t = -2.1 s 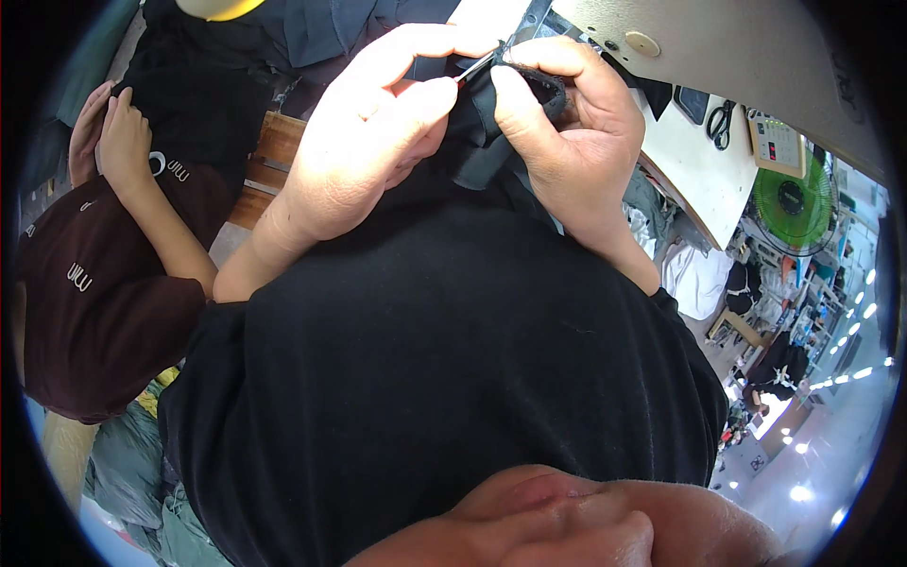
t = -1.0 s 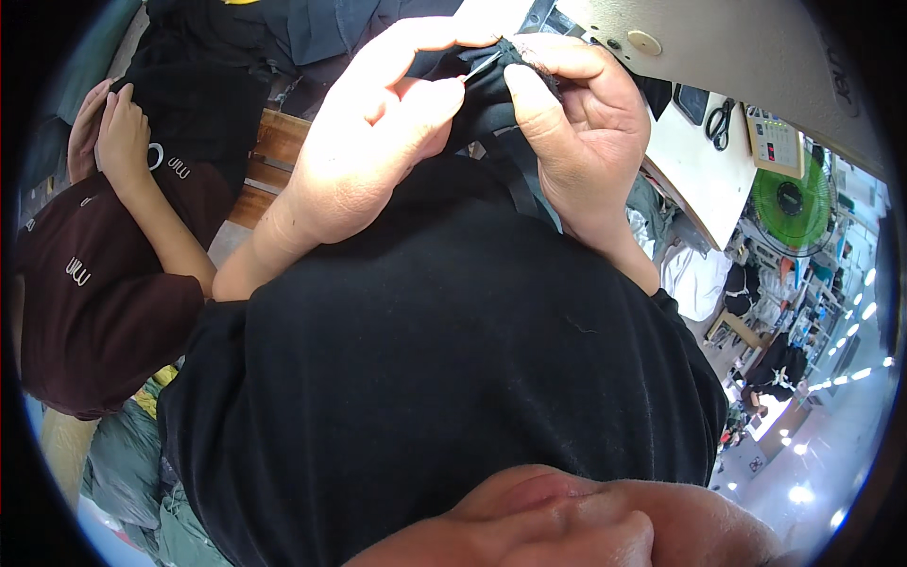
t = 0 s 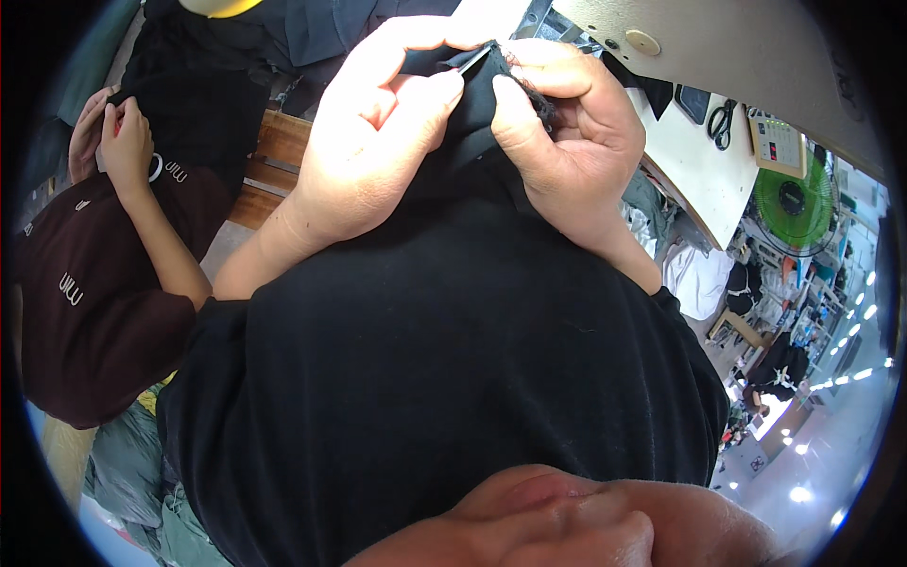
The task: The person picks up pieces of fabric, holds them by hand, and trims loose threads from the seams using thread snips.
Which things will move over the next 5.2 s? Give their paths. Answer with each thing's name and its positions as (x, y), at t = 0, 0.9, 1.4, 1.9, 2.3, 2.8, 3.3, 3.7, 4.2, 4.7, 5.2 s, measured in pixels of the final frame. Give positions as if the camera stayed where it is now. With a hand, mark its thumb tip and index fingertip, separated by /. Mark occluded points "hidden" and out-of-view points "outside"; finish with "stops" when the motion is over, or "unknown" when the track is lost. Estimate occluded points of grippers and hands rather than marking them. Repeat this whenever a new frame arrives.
red-handled thread snips: (465, 68) (471, 74) (448, 63) (455, 74) (459, 77) (456, 85) (454, 84) (459, 87) (450, 79) (451, 80) (460, 82)
black fabric piece: (476, 113) (481, 115) (466, 125) (472, 123) (488, 144) (504, 145) (511, 149) (514, 152) (513, 151) (499, 163) (482, 152)
left hand: (454, 93)/(464, 36) (461, 92)/(472, 28) (435, 84)/(458, 48) (442, 91)/(471, 42) (465, 98)/(484, 57) (484, 102)/(479, 62) (486, 108)/(482, 52) (486, 107)/(481, 57) (477, 98)/(472, 52) (490, 104)/(493, 40) (438, 89)/(461, 62)
right hand: (499, 93)/(518, 81) (504, 97)/(526, 83) (491, 102)/(512, 89) (506, 100)/(528, 87) (512, 106)/(530, 85) (529, 93)/(543, 85) (529, 70)/(532, 53) (531, 70)/(534, 57) (530, 80)/(534, 64) (516, 88)/(514, 73) (506, 91)/(500, 76)

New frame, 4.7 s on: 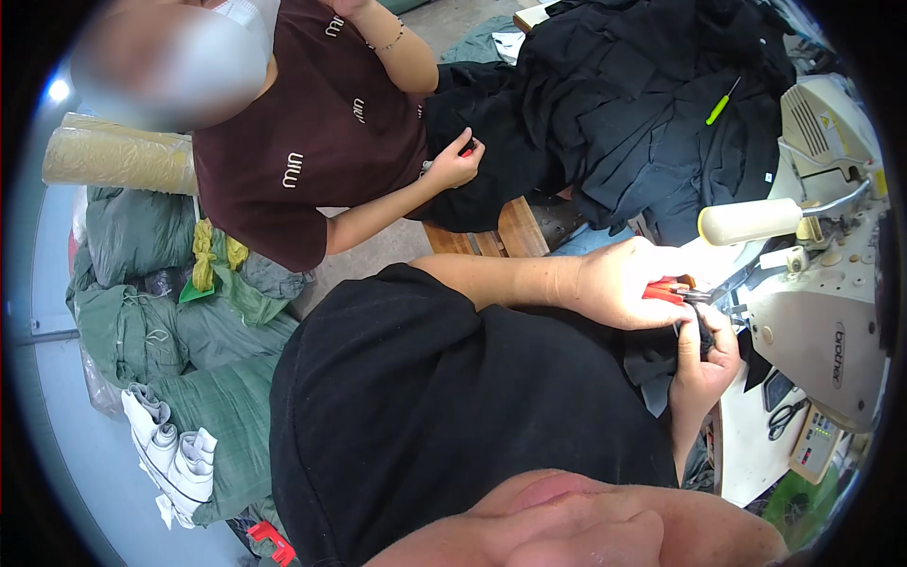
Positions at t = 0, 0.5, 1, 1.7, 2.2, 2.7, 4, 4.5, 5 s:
red-handled thread snips: (669, 292) (671, 296) (690, 296) (676, 286) (672, 282) (664, 273) (552, 182) (615, 340) (561, 222)
black fabric piece: (653, 354) (649, 340) (676, 335) (655, 326) (650, 325) (645, 328) (670, 362) (654, 370) (768, 488)
left hand: (677, 320)/(701, 287) (658, 291)/(681, 287) (678, 301)/(703, 276) (666, 285)/(694, 272) (660, 291)/(684, 275) (651, 278)/(674, 271) (562, 157)/(572, 174) (620, 363)/(632, 355) (560, 214)/(561, 211)
right hand: (690, 319)/(695, 310) (686, 318)/(688, 307) (698, 308)/(698, 297) (684, 306)/(691, 292) (675, 305)/(683, 293) (672, 304)/(676, 288) (722, 382)/(731, 364) (667, 393)/(677, 387) unknown

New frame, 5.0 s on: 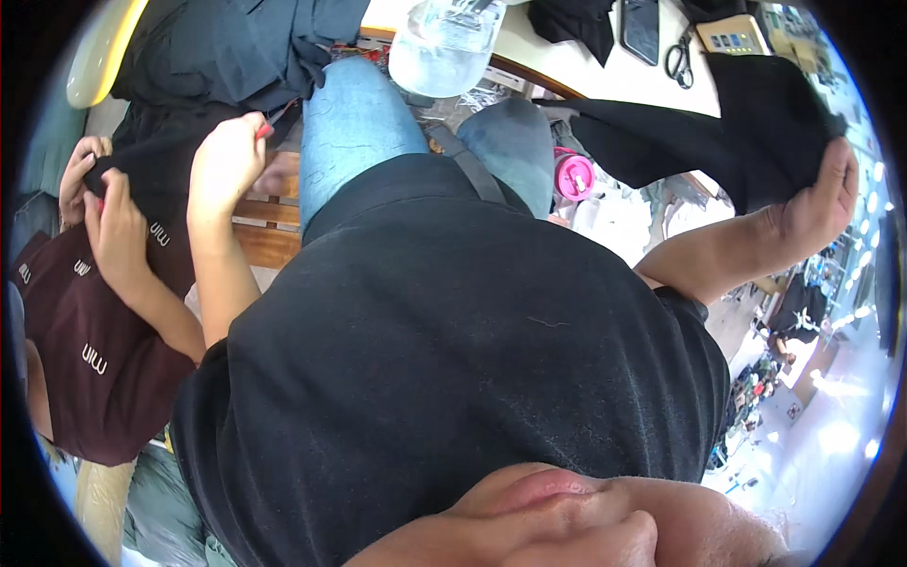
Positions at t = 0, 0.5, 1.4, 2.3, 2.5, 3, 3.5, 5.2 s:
red-handled thread snips: (266, 130) (567, 143) hidden (479, 134) (434, 143) (437, 99) hidden (383, 140)
black fabric piece: (737, 135) (717, 198) (666, 61) stops
black fabric piece: (572, 23) (572, 23) (572, 23) (574, 106) (531, 95) (515, 115) (472, 138) (494, 158)
left hand: (256, 128)/(257, 123) (574, 157)/(605, 133) (333, 150)/(361, 118) (545, 195)/(570, 85) (501, 106)/(502, 81) (505, 159)/(486, 43) (426, 112)/(408, 106) (472, 143)/(461, 133)

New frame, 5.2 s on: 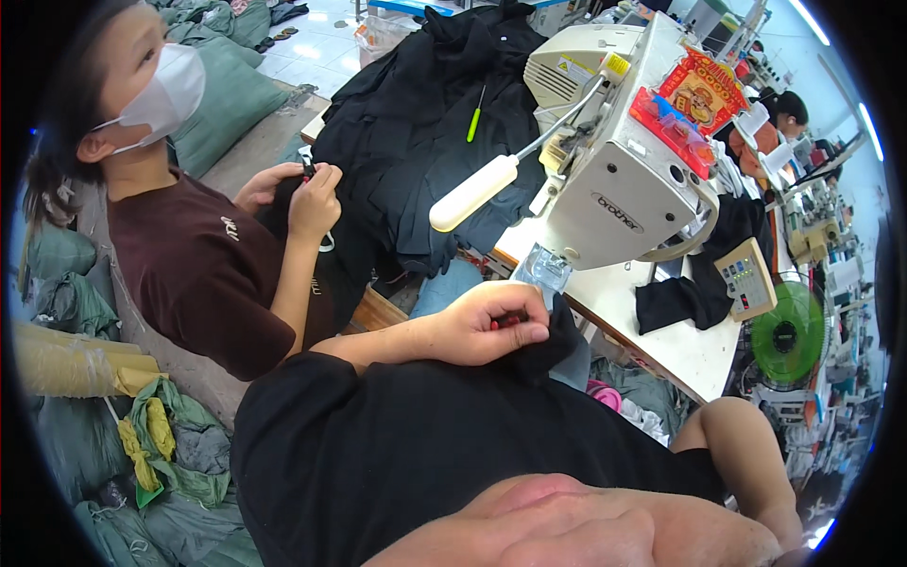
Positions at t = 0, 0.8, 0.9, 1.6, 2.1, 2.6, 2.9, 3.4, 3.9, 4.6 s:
red-handled thread snips: (503, 322) (464, 315) (470, 313) (453, 270) (446, 276) (438, 283) (462, 291) (466, 286) stops
black fabric piece: (550, 340) (521, 333) (516, 338) (504, 319) (496, 307) (491, 294) (500, 285) stops
left hand: (541, 335)/(538, 329) (499, 327)/(507, 312) (505, 335)/(516, 306) (492, 273)/(498, 276) (495, 263)/(499, 268) (444, 255)/(467, 232) (465, 263)/(493, 246) (463, 262)/(491, 245) (462, 259)/(492, 249) (466, 260)/(487, 257)
right hand: outside (544, 331)/(553, 315) (536, 335)/(546, 321) (529, 295)/(526, 299) (508, 290)/(505, 282) (504, 268)/(508, 257) stops

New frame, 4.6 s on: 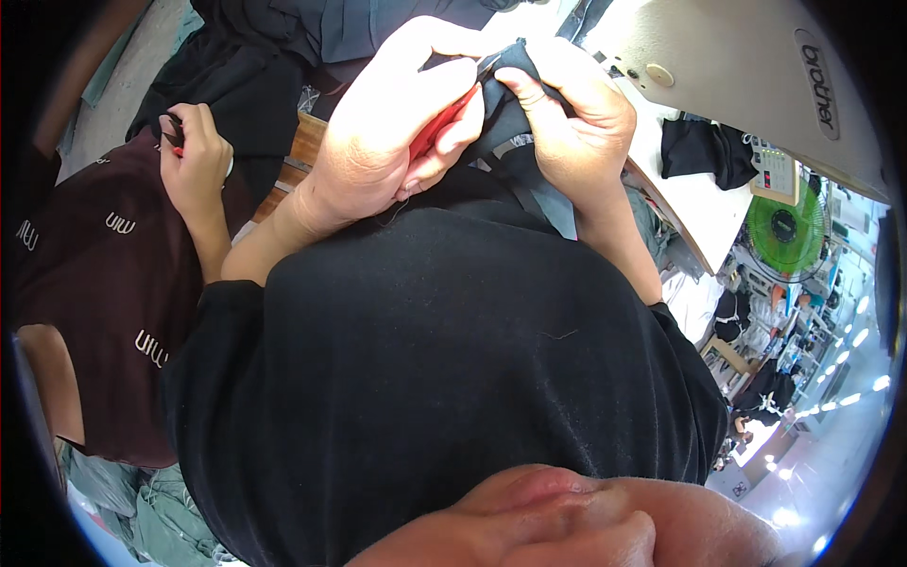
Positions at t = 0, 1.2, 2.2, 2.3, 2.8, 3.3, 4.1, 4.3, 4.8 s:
red-handled thread snips: (452, 108) (436, 107) (505, 77) (495, 71) (363, 64) (371, 85) (384, 120) (393, 97) (408, 98)
black fabric piece: (505, 102) (517, 161) (524, 121) (521, 118) (466, 136) (498, 150) (519, 126) (524, 130) (525, 134)
left hand: (450, 66)/(490, 59) (500, 93)/(511, 77) (482, 75)/(526, 48) (472, 67)/(521, 45) (401, 77)/(415, 74) (370, 24)/(374, 7) (449, 111)/(463, 63) (449, 109)/(464, 65) (466, 101)/(477, 73)
right hand: (502, 79)/(517, 60) (550, 115)/(551, 105) (543, 90)/(541, 72) (549, 83)/(546, 66) (475, 163)/(486, 118) (543, 140)/(506, 112) (535, 110)/(540, 87) (505, 134)/(536, 90) (526, 131)/(516, 114)

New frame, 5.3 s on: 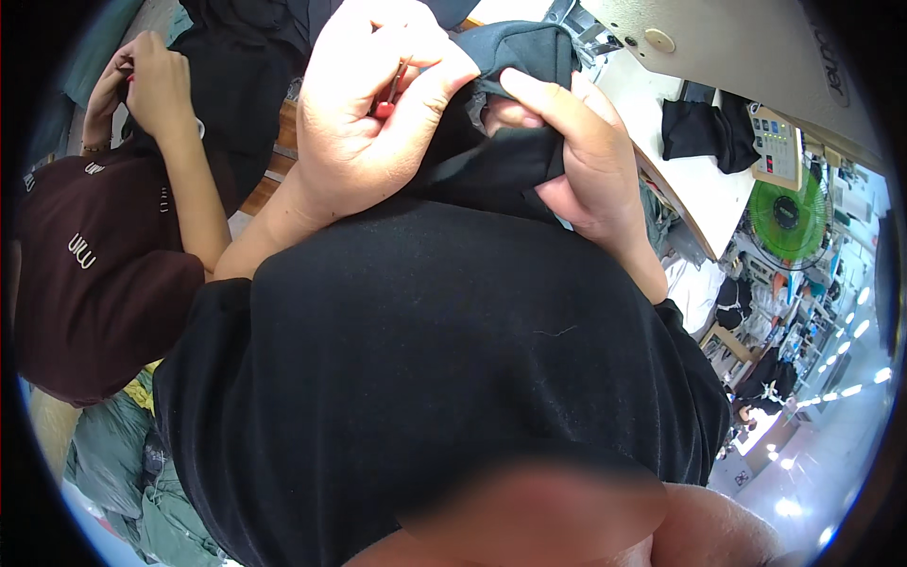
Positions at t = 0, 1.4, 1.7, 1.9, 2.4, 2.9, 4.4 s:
red-handled thread snips: (391, 94) (481, 73) (478, 74) (474, 73) (477, 72) (479, 66) (487, 73)
black fabric piece: (507, 102) (535, 89) stops
left hand: (449, 74)/(460, 57) (457, 81)/(498, 52) (453, 79)/(494, 50) (452, 80)/(496, 53) (461, 83)/(497, 67) (452, 71)/(496, 59) (475, 90)/(499, 74)
right hand: (527, 91)/(509, 84) (529, 68)/(517, 72) (527, 70)/(523, 80) (519, 76)/(519, 83) (512, 81)/(512, 81) (514, 76)/(507, 65) (520, 81)/(514, 79)

